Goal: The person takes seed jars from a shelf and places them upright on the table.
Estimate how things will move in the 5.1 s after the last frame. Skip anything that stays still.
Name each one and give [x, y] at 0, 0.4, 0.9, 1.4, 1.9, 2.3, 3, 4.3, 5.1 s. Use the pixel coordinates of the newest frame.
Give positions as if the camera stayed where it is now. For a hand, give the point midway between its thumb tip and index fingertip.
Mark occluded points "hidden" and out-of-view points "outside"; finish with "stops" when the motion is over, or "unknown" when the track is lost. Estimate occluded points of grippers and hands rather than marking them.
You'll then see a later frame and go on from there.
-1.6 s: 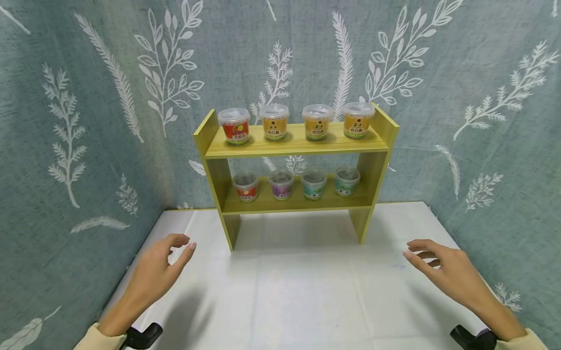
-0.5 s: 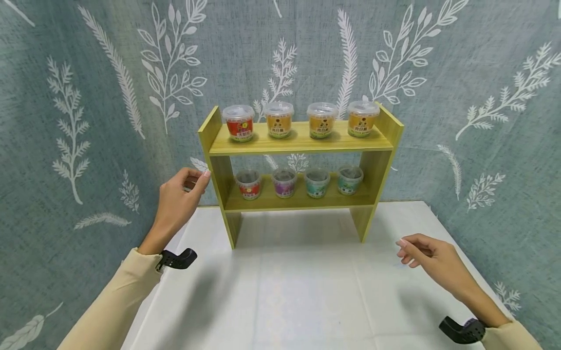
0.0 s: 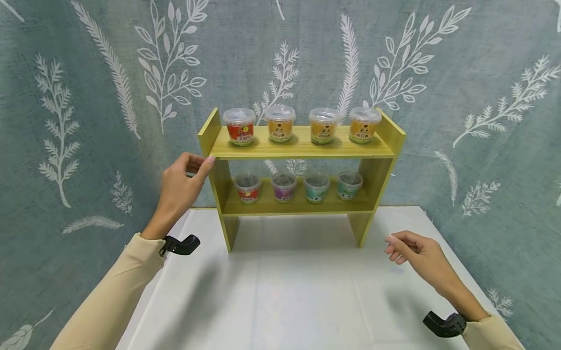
right hand: [379, 239] [380, 240] [380, 232] [384, 208] [391, 175] [392, 147] [379, 116] [352, 110] [353, 113]

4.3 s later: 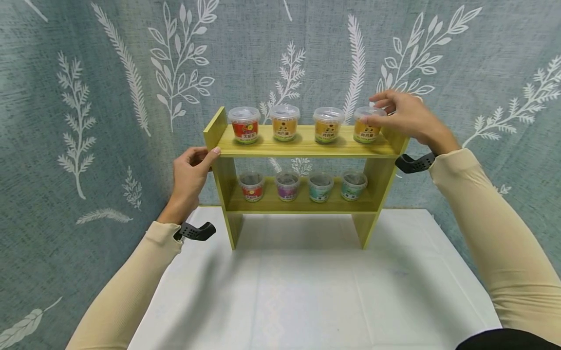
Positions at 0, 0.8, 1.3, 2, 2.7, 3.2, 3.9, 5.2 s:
orange-labeled seed jar: [368, 124] [370, 124] [376, 125] [379, 148] [379, 180] [381, 198] [375, 221] [367, 254]
right hand: [357, 109] [358, 112] [363, 115] [367, 142] [368, 174] [367, 193] [362, 216] [355, 248]

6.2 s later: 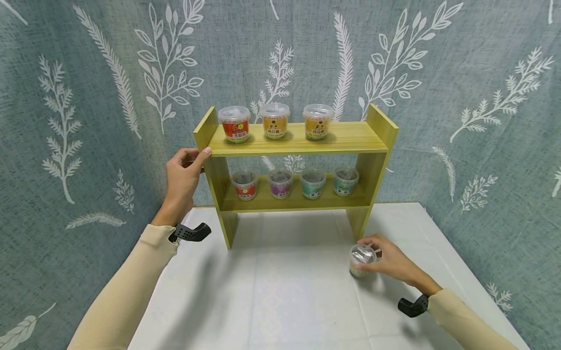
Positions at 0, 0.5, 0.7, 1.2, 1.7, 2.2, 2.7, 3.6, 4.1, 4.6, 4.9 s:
right hand: [350, 254] [348, 257] [348, 257] [349, 257] [359, 239] [362, 226] [358, 208] [345, 168] [336, 147] [327, 130] [324, 123]

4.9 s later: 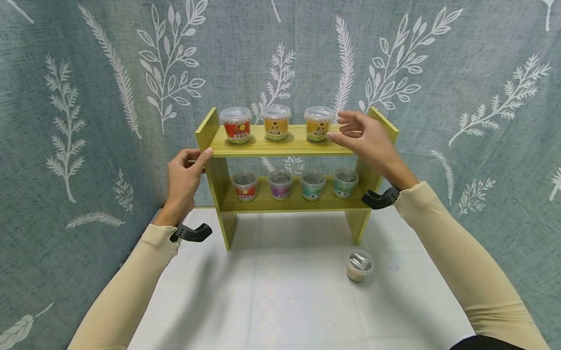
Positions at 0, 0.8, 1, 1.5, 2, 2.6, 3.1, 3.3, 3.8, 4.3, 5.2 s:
orange-labeled seed jar: [318, 123] [318, 124] [319, 124] [320, 125] [324, 130] [332, 137] [335, 147] [336, 153] [338, 171] [338, 186] [338, 215]
right hand: [325, 125] [313, 114] [313, 114] [313, 114] [316, 120] [325, 128] [328, 138] [328, 145] [330, 162] [332, 180] [332, 210]

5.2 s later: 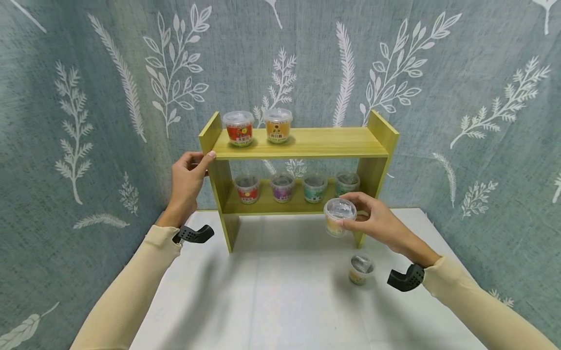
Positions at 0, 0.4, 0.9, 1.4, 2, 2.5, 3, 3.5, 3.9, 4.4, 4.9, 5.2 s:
orange-labeled seed jar: [338, 217] [338, 226] [337, 237] [334, 252] [332, 263] [331, 265] [329, 268] [328, 272] stops
right hand: [332, 211] [331, 220] [329, 233] [327, 247] [325, 256] [322, 259] [320, 263] [318, 268] [320, 266] [321, 258] [320, 241] [317, 230]

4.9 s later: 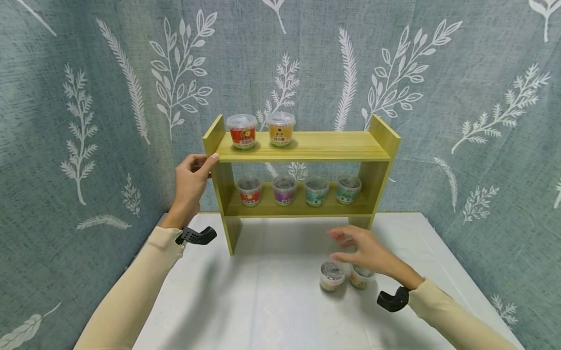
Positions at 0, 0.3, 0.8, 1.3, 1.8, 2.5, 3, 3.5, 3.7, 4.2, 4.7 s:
right hand: [322, 244] [320, 232] [316, 213] [309, 192] [304, 173] [294, 149] [289, 130] [284, 121] [282, 117] [276, 119] [272, 121]

